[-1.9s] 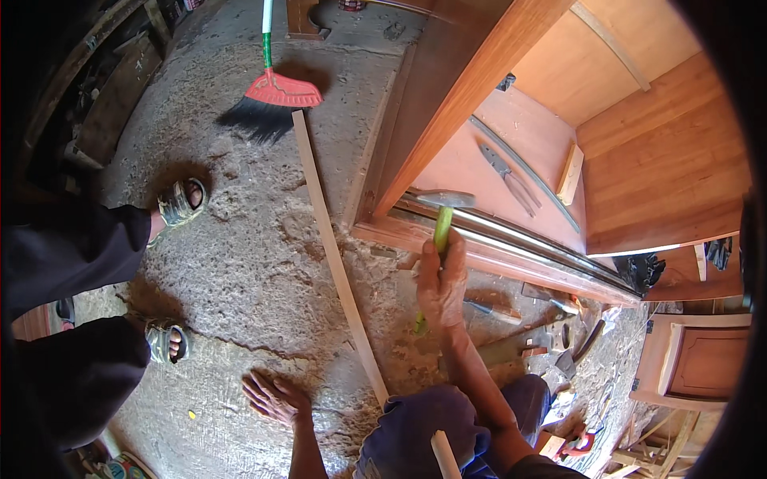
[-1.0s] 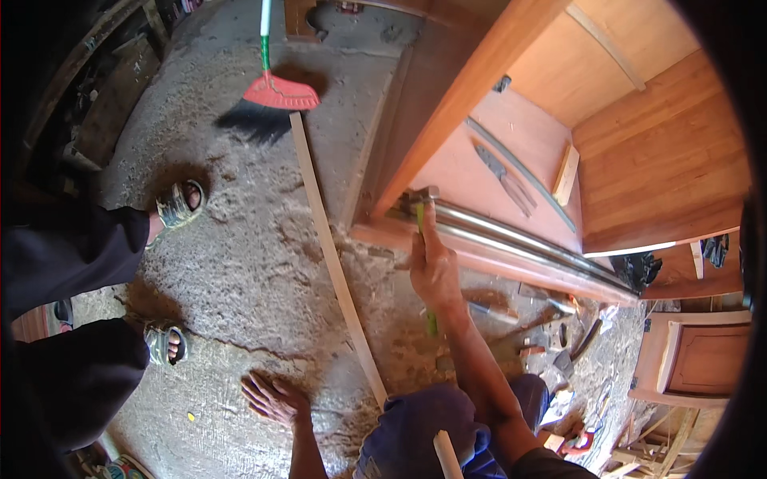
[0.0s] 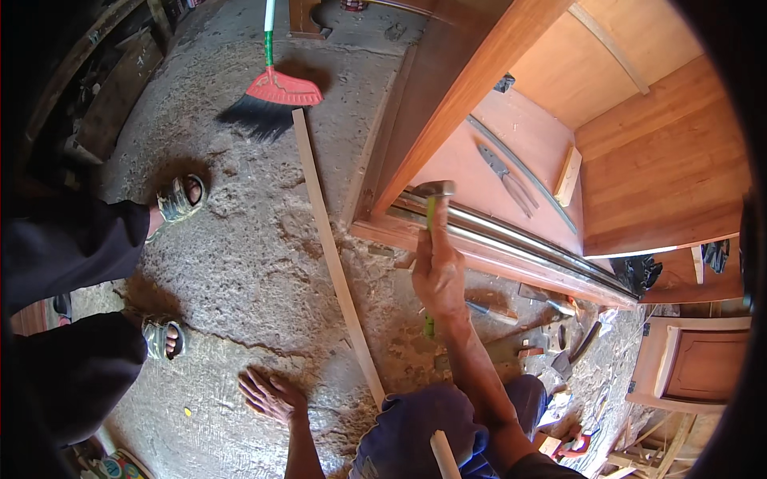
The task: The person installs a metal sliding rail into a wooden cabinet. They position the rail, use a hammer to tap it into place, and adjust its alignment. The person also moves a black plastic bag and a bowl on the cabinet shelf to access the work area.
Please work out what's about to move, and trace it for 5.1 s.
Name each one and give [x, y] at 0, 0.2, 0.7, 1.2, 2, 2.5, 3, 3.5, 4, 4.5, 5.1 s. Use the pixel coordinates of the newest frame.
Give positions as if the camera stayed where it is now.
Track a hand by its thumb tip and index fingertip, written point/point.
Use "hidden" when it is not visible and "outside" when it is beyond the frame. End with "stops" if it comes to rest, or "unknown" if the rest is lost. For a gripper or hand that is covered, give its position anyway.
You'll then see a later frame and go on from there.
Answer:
hammer with green handle: [431, 223] [425, 225] [426, 230] [460, 239] [567, 373] [580, 377] [642, 322] [645, 303] [641, 305] [638, 307] [639, 314]
left hand: [271, 373]/[247, 368] [272, 375]/[248, 370] [273, 373]/[247, 368] [270, 373]/[247, 365] [585, 295]/[591, 291] [596, 288]/[603, 281] [605, 288]/[611, 285] stops
right hand: [420, 238]/[443, 198] [418, 240]/[440, 196] [420, 238]/[435, 199] [442, 256]/[472, 214] [567, 375]/[567, 369] [580, 379]/[577, 375] [635, 330]/[642, 323] [638, 315]/[648, 301] [636, 316]/[647, 303] [634, 315]/[645, 303] [636, 318]/[638, 316]

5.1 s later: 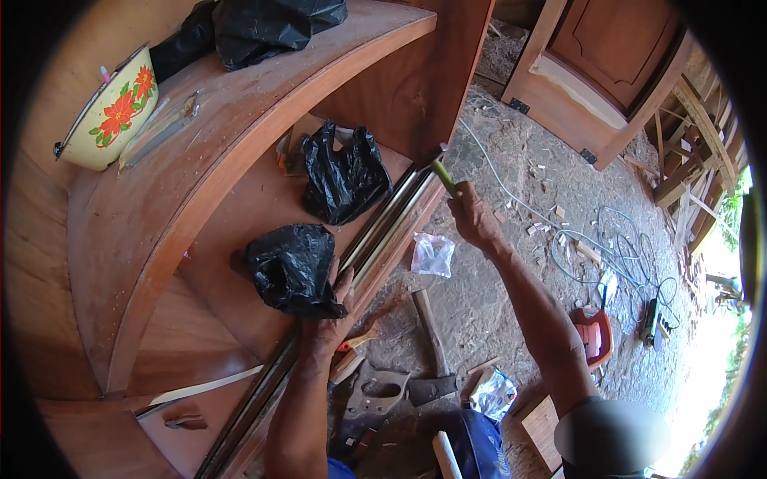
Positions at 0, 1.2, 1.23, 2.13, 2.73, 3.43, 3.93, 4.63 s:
hammer with green handle: [449, 184] [437, 181] [434, 185] [439, 165] [436, 172] [424, 160] [433, 165] [435, 176]
right hand: [450, 197]/[452, 187] [453, 207]/[434, 172] [452, 208]/[433, 174] [446, 180]/[447, 168] [447, 174]/[420, 164] [443, 170]/[415, 154] [446, 173]/[437, 162] [452, 186]/[429, 166]

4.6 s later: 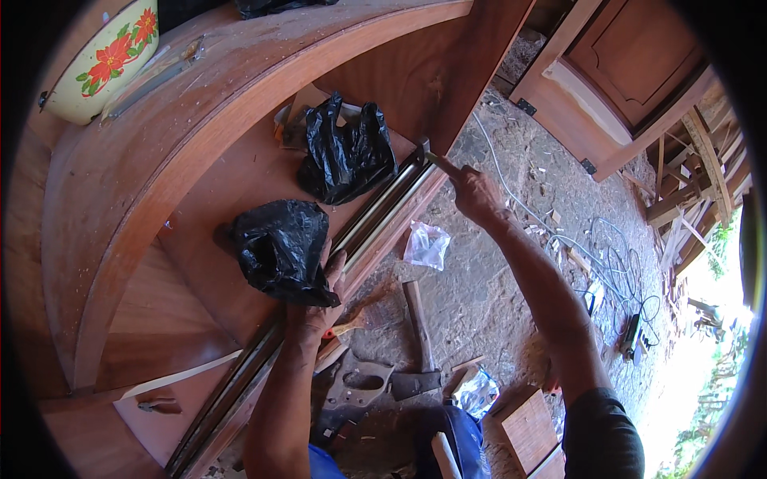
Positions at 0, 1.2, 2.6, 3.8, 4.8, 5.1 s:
hammer with green handle: [443, 165] [440, 167] [438, 382] [430, 374] [435, 371] [418, 380]
left hand: [337, 273]/[342, 257] [339, 277]/[342, 259] [319, 298]/[307, 279] [262, 368]/[253, 362] [262, 365]/[262, 358] [305, 325]/[294, 310]
right hand: [460, 177]/[438, 154] [457, 183]/[433, 158] [437, 382]/[437, 367] [428, 375]/[431, 356] [431, 370]/[435, 351] [414, 384]/[420, 362]

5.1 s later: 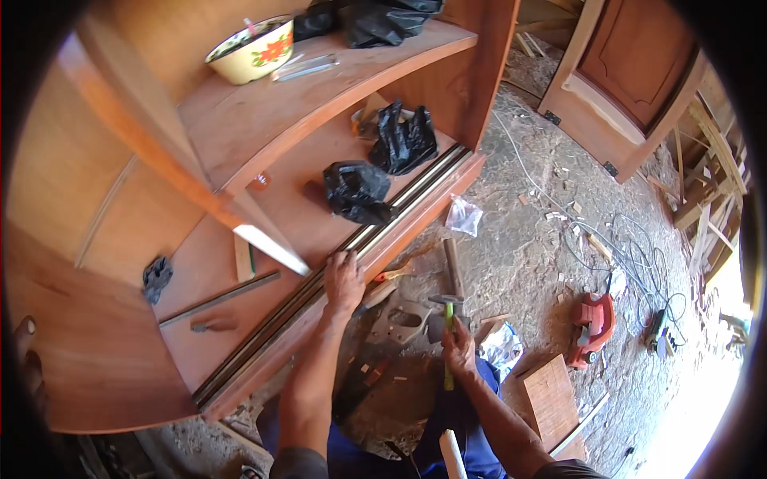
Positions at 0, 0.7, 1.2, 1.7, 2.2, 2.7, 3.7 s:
hammer with green handle: [449, 331] [446, 331] [447, 331] [444, 330] [449, 331] [444, 327] [523, 313]
rounded black plastic bag: [357, 192] [357, 192] [357, 192] [322, 192] [329, 191] stops
left hand: [363, 266]/[355, 253] [404, 217]/[398, 210] [400, 221]/[398, 211] [329, 174]/[310, 167] [394, 224]/[384, 204] [396, 227]/[393, 208] [360, 363]/[349, 334]
right hand: [445, 332]/[452, 316] [442, 335]/[453, 319] [442, 334]/[452, 319] [439, 332]/[447, 317] [444, 335]/[454, 320] [440, 333]/[450, 319] [518, 325]/[522, 309]

